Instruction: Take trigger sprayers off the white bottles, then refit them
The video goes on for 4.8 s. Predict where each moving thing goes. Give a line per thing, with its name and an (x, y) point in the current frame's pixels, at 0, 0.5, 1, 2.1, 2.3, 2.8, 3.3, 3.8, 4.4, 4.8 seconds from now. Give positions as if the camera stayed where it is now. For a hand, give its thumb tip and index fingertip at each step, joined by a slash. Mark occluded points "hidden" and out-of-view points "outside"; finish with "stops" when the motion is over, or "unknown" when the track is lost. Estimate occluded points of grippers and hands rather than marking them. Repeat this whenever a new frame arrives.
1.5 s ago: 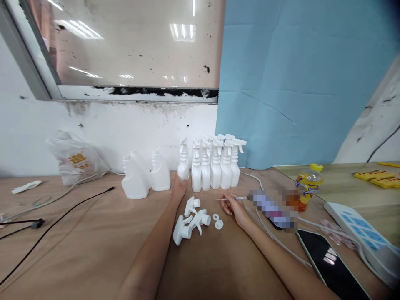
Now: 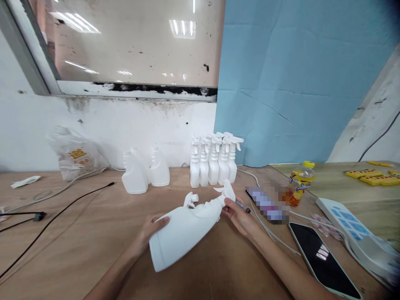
white plastic bottle: (182, 233) (181, 232) (163, 224) (159, 178) stops
white trigger sprayer: (227, 191) (227, 194) (251, 189) (227, 188) (225, 188) (227, 186) (230, 183) (189, 210) (181, 216) (185, 222)
small clear-handled screwdriver: (242, 207) (240, 208) hidden (243, 198) (237, 199) (235, 201) (236, 202) (210, 236) (226, 231) (219, 236)
thin translucent dip tube: hidden hidden (223, 197) (242, 241) (241, 240) (265, 250) hidden hidden hidden hidden
left hand: (161, 219)/(167, 222) (159, 215)/(163, 222) (147, 213)/(149, 224) (145, 191)/(139, 185) (141, 189)/(133, 184) (154, 197)/(153, 194) (159, 203)/(160, 199) (188, 221)/(187, 218) (170, 207)/(174, 217) (177, 210)/(177, 219)
right hand: (216, 199)/(217, 200) (213, 203)/(210, 194) (241, 199)/(233, 187) (221, 193)/(221, 198) (217, 195)/(218, 198) (219, 195)/(217, 188) (225, 194)/(223, 183) (188, 231)/(182, 217) (199, 220)/(192, 213) (192, 230)/(192, 229)

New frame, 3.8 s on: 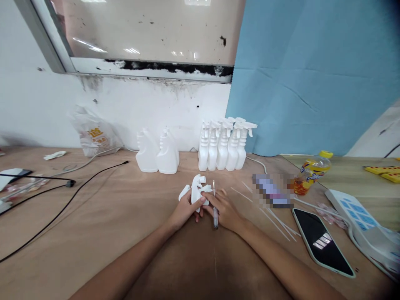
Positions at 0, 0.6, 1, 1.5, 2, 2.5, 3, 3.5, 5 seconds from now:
white plastic bottle: (203, 155) (203, 155) (203, 155) (203, 155) (203, 155) (203, 155) (203, 155) (203, 155) (209, 234)
white trigger sprayer: (197, 188) (189, 193) (192, 199) (195, 205) (193, 204) (199, 207) (203, 203) (207, 208) (205, 206)
white trigger sprayer: (205, 127) (205, 127) (205, 127) (205, 127) (205, 127) (205, 127) (205, 127) (205, 127) (232, 177)
small clear-handled screwdriver: (215, 212) (231, 208) (224, 212) (227, 206) (224, 203) (229, 206) (244, 193) (247, 190) (253, 190)
small white ring gasket: hidden hidden hidden hidden (195, 202) (209, 194) (223, 187) (215, 193) (215, 193)
left hand: (196, 197)/(194, 195) (179, 184)/(183, 193) (186, 187)/(186, 195) (191, 193)/(190, 195) (187, 193)/(189, 205) (193, 194)/(194, 203) (198, 206)/(194, 196) (196, 189)/(195, 179) (200, 215)/(202, 210)
right hand: (195, 205)/(190, 194) (207, 197)/(199, 190) (199, 205)/(199, 204) (200, 199)/(205, 209) (199, 201)/(199, 202) (195, 206)/(199, 206) (215, 185)/(220, 189) (219, 182)/(222, 188) (225, 184)/(219, 184)

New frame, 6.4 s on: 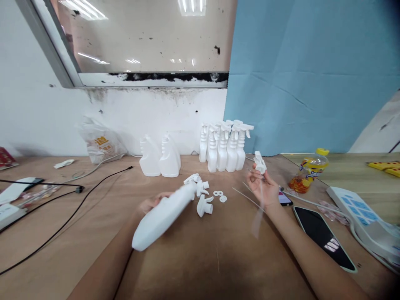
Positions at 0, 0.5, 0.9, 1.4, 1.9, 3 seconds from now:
white trigger sprayer: (259, 163) (249, 170) (247, 170) (238, 172) (195, 191) (195, 200)
small clear-handled screwdriver: hidden (264, 177) (255, 182) (245, 191) (230, 214) (223, 220)
thin translucent dip tube: (259, 212) (260, 212) (268, 220) (287, 224) hidden hidden
right hand: (253, 171)/(252, 165) (238, 173)/(242, 178) (238, 175)/(235, 174) (229, 178)/(228, 172) (202, 203)/(195, 190) (196, 205)/(198, 209)

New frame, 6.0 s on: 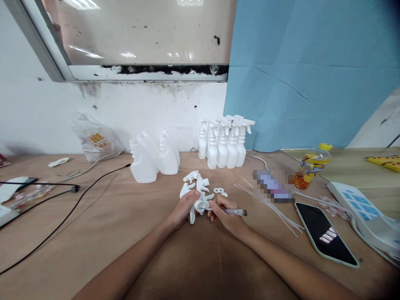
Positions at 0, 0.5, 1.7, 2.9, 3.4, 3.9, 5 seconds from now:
white plastic bottle: (202, 145) (202, 145) (202, 145) (196, 148) (186, 174) (194, 178) (186, 172)
white trigger sprayer: (196, 205) hidden (182, 193) (183, 213) stops
white trigger sprayer: (204, 125) (204, 125) (204, 125) (199, 124) (181, 122) (214, 132) (215, 132)
small clear-handled screwdriver: (231, 212) (230, 207) (245, 193) (201, 122) (217, 156) (225, 143) (230, 143)
right hand: (200, 201)/(206, 213) (202, 196)/(202, 207) (220, 181)/(212, 184) (183, 129)/(189, 122) (181, 155)/(182, 127) (201, 139)/(207, 149) (200, 142)/(202, 142)

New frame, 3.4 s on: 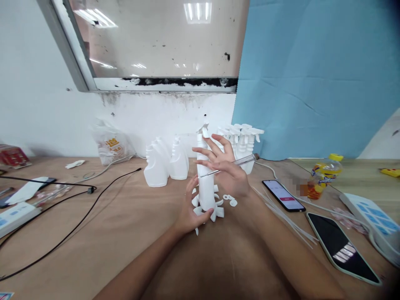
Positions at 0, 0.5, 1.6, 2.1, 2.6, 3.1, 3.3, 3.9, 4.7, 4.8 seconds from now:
white plastic bottle: (206, 179) (210, 183) (203, 178) (202, 179) (187, 173) (178, 171) stops
white trigger sprayer: (203, 132) (229, 141) (230, 141) (246, 131) (302, 112) (301, 112) (297, 112) (287, 112) (257, 171) (256, 171)
small clear-handled screwdriver: (238, 163) (238, 151) (243, 151) (258, 148) (312, 142) (313, 141) (311, 141) (305, 139) (277, 177) (276, 177)
thin translucent dip tube: hidden hidden hidden (227, 151) (219, 154) (223, 157) (223, 159) (240, 170) (290, 224) (290, 223)
left hand: (202, 210)/(186, 179) (176, 192)/(191, 187) (173, 181)/(178, 181) (177, 183)/(178, 177) (169, 182)/(161, 178) (163, 182)/(155, 185) (164, 183)/(158, 189) (163, 182)/(156, 186) (167, 184)/(161, 189) (173, 187)/(168, 191)
right hand: (204, 162)/(204, 137) (215, 147)/(219, 156) (214, 149)/(215, 149) (227, 141)/(225, 137) (280, 123)/(279, 122) (280, 121)/(276, 119) (278, 122)/(274, 119) (272, 123)/(266, 126) (249, 176)/(250, 179) (248, 177)/(246, 176)

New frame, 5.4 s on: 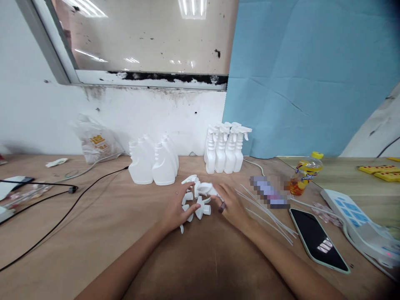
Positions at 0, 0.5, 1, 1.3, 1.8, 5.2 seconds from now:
white trigger sprayer: (206, 190) (181, 190) (187, 192) (187, 197) (184, 200) (182, 196)
small clear-handled screwdriver: (222, 206) (230, 206) (217, 211) (221, 218) (218, 213) hidden
small white ring gasket: hidden hidden hidden hidden (186, 200) (231, 194)
left hand: (187, 205)/(185, 185) (170, 187)/(172, 188) (177, 192)/(179, 189) (180, 194)/(180, 192) (177, 189)/(176, 195) (176, 183)/(176, 184)
right hand: (205, 195)/(200, 184) (206, 198)/(200, 198) (199, 210)/(194, 203) (201, 210)/(195, 208) (197, 208)/(188, 209) unknown

